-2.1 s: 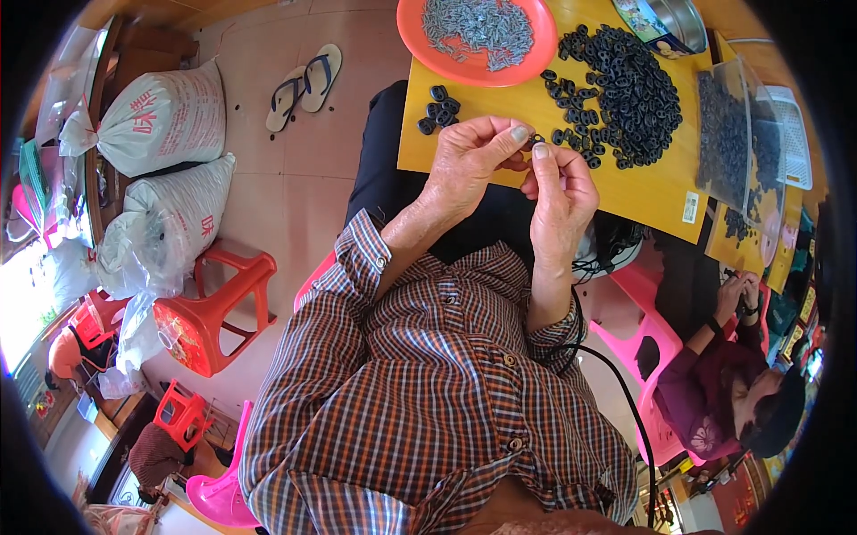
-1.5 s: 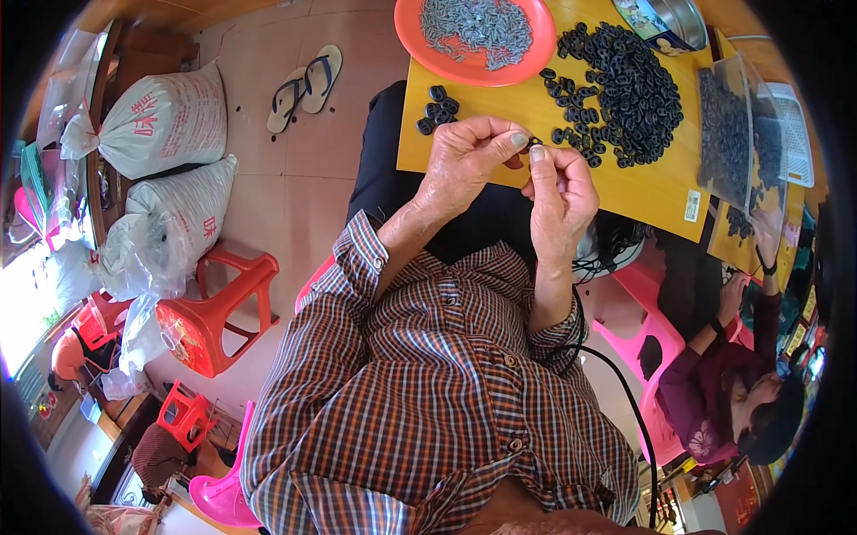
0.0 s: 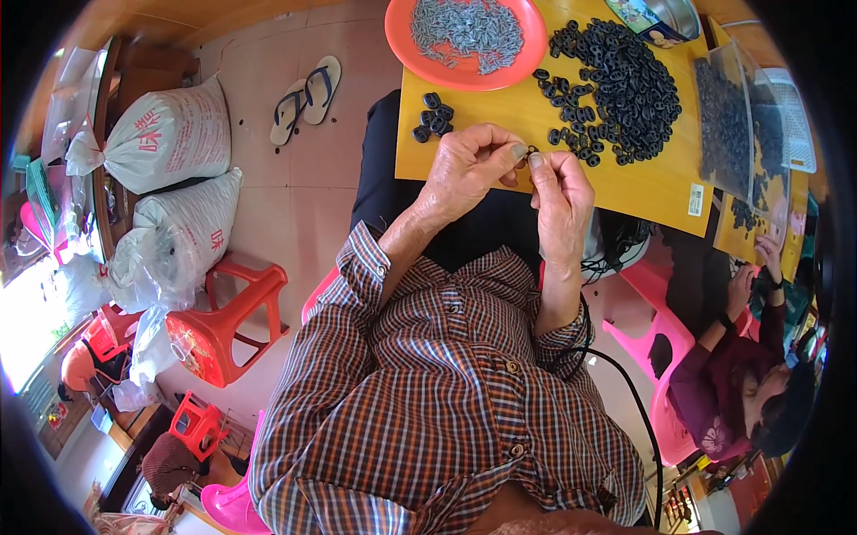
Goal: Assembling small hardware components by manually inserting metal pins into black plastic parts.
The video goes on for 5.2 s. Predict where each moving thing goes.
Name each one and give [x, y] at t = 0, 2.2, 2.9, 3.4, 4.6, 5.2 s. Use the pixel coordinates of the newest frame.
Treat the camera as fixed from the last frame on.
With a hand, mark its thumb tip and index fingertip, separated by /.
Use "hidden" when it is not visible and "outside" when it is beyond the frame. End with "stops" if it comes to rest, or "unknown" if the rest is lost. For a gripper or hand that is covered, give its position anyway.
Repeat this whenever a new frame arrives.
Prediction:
small black plastic part with pins: [529, 151] [535, 127] [525, 134] [516, 132] [525, 132] [527, 136]
small black plastic part: hidden [583, 159] [558, 140] [535, 143] stops
left hand: [517, 149]/[519, 150] [530, 129]/[536, 117] [517, 140]/[527, 121] [512, 137]/[523, 121] [518, 147]/[527, 118] [519, 150]/[530, 122]
right hand: [538, 157]/[534, 171] [588, 163]/[581, 169] [571, 149]/[562, 147] [546, 156]/[540, 151] stops

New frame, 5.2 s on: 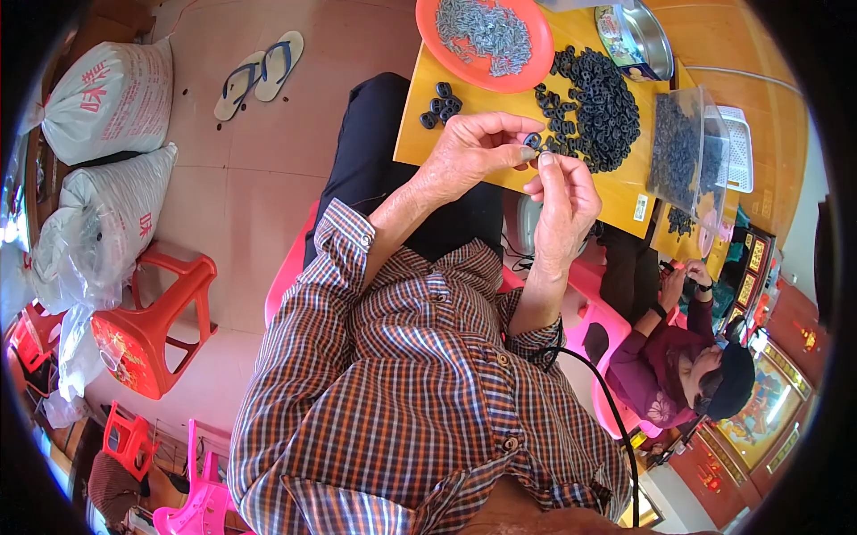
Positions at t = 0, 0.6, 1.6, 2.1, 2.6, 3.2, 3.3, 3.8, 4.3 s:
small black plastic part: [542, 151] [539, 151] [539, 152] [537, 161] [535, 160] [529, 155] [519, 148] hidden hidden
handful of assembled black plastic parts: [441, 106] [441, 106] [441, 106] [441, 106] [441, 106] [441, 106] [441, 106] [441, 106] [411, 102]
left hand: [526, 151]/[536, 128] [526, 155]/[538, 134] [525, 155]/[536, 136] [526, 164]/[540, 146] [528, 168]/[539, 150] [528, 166]/[535, 147] [518, 154]/[523, 139] [391, 75]/[399, 69] [390, 66]/[410, 58]
right hand: [549, 158]/[542, 159] [547, 159]/[540, 160] [547, 161]/[541, 165] [544, 164]/[539, 172] [540, 162]/[536, 170] [540, 164]/[533, 166] [529, 161]/[523, 160] [467, 136]/[471, 92] [425, 128]/[433, 81]

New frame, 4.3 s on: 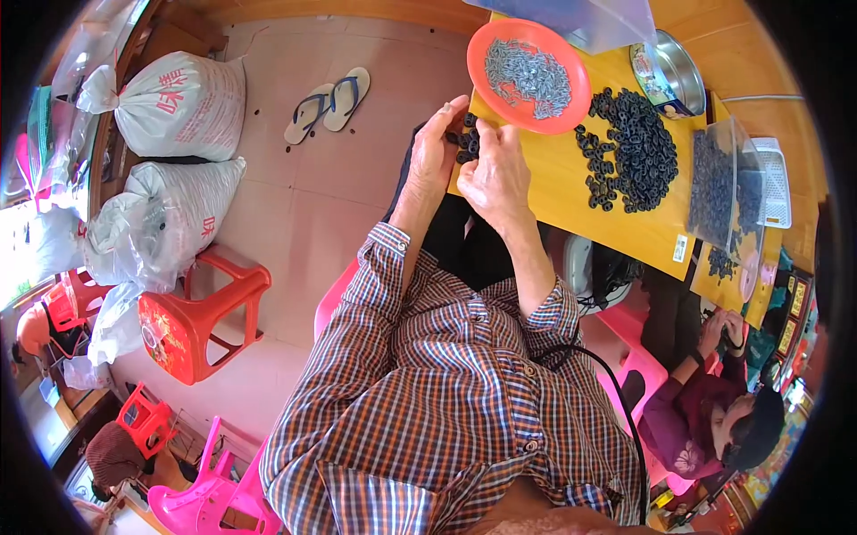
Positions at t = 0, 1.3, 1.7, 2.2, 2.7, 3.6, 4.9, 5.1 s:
orange bowl of metal pins: [528, 76] [528, 76] [528, 76] [528, 76] [529, 96] [575, 101] [535, 120] [541, 125]
handful of assembled black plastic parts: [466, 140] outside hidden hidden hidden hidden hidden hidden
left hand: [449, 107]/[467, 101] outside outside [468, 56]/[448, 52] [476, 87]/[475, 92] [506, 85]/[515, 93] [476, 114]/[483, 118] [469, 94]/[479, 103]
right hand: [478, 165]/[486, 122] [511, 178]/[511, 169] [510, 179]/[511, 172] [538, 155]/[536, 144] [570, 138]/[562, 135] [608, 168]/[601, 158] [577, 166]/[569, 160] [595, 165]/[588, 151]

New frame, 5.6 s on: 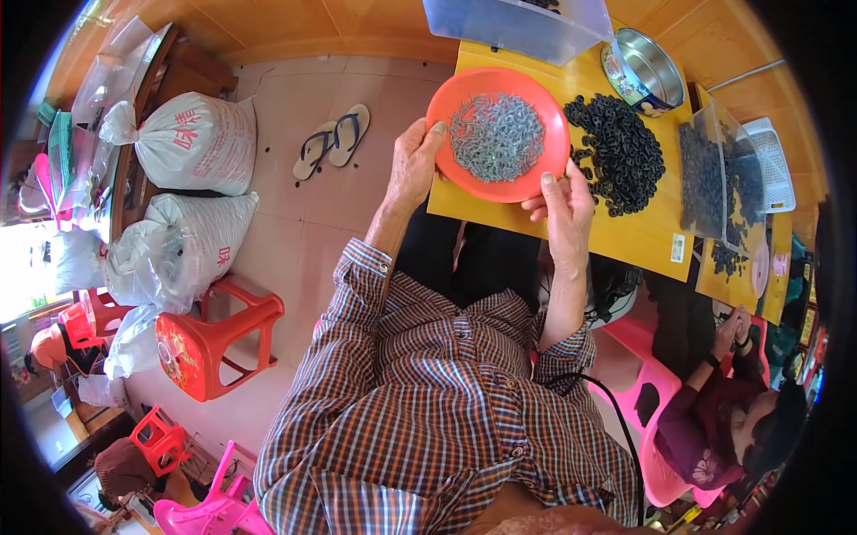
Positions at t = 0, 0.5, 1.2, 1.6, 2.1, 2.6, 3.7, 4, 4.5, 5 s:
orange bowl of metal pins: [498, 135] [511, 133] [503, 164] [505, 136] [506, 141] [507, 136] [508, 149] [518, 127] stops
right hand: [549, 175]/[553, 154] [564, 173]/[572, 148] [572, 175]/[574, 149] [556, 173]/[565, 153] [564, 176]/[570, 157] [559, 176]/[568, 153] [567, 176]/[561, 165] [578, 182]/[577, 163] [589, 177]/[591, 155] [586, 175]/[584, 158]

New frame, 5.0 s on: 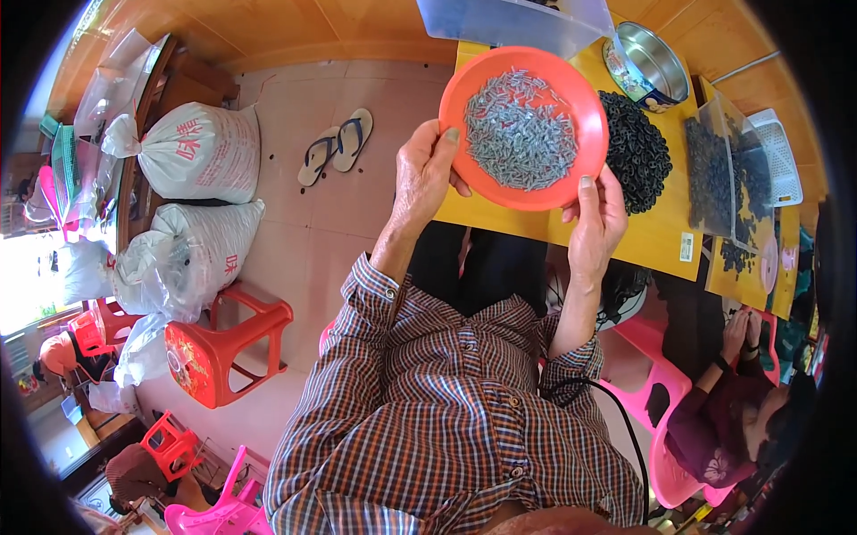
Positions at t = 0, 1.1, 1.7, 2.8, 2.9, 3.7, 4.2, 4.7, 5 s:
orange bowl of metal pins: [522, 128] [490, 178] [500, 142] [512, 135] [515, 132] [514, 142] [499, 136] [486, 124] [487, 98]
left hand: [454, 132]/[465, 137] [434, 130]/[444, 127] [452, 152]/[449, 137] [449, 143]/[461, 148] [449, 142]/[461, 146] [461, 139]/[468, 146] [446, 136]/[453, 147] [434, 121]/[440, 130] [442, 101]/[444, 111]
right hand: [590, 178]/[588, 160] [564, 181]/[560, 163] [534, 188]/[527, 193] [565, 184]/[559, 174] [569, 182]/[562, 171] [567, 188]/[558, 180] [553, 180]/[545, 172] [536, 164]/[528, 157] [532, 143]/[529, 134]

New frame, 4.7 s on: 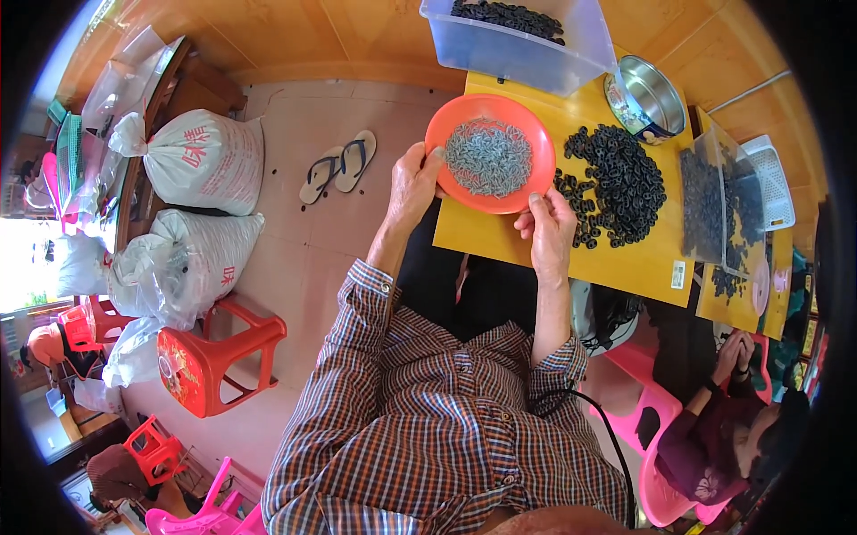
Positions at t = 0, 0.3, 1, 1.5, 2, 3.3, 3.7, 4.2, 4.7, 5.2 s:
orange bowl of metal pins: [490, 154] [492, 128] [498, 126] stops
bunch of loose black plastic rings: [577, 207] [577, 207] [577, 207] [577, 207] [577, 207] [577, 207] [577, 207] [576, 190] [564, 176] [565, 178]
left hand: [440, 149]/[445, 158] [448, 129]/[449, 139] [443, 130]/[449, 138] [427, 182]/[422, 173] [420, 180]/[418, 174] [400, 184]/[397, 180] [414, 183]/[406, 173] [415, 189]/[406, 177] stops
right hand: [535, 194]/[528, 186] [532, 173]/[530, 164] [540, 175]/[545, 164] [512, 247]/[515, 241] [577, 249]/[599, 240] [569, 230]/[577, 224] [572, 229]/[576, 225] [550, 201]/[555, 198] [553, 184]/[559, 175] [564, 191]/[568, 177]

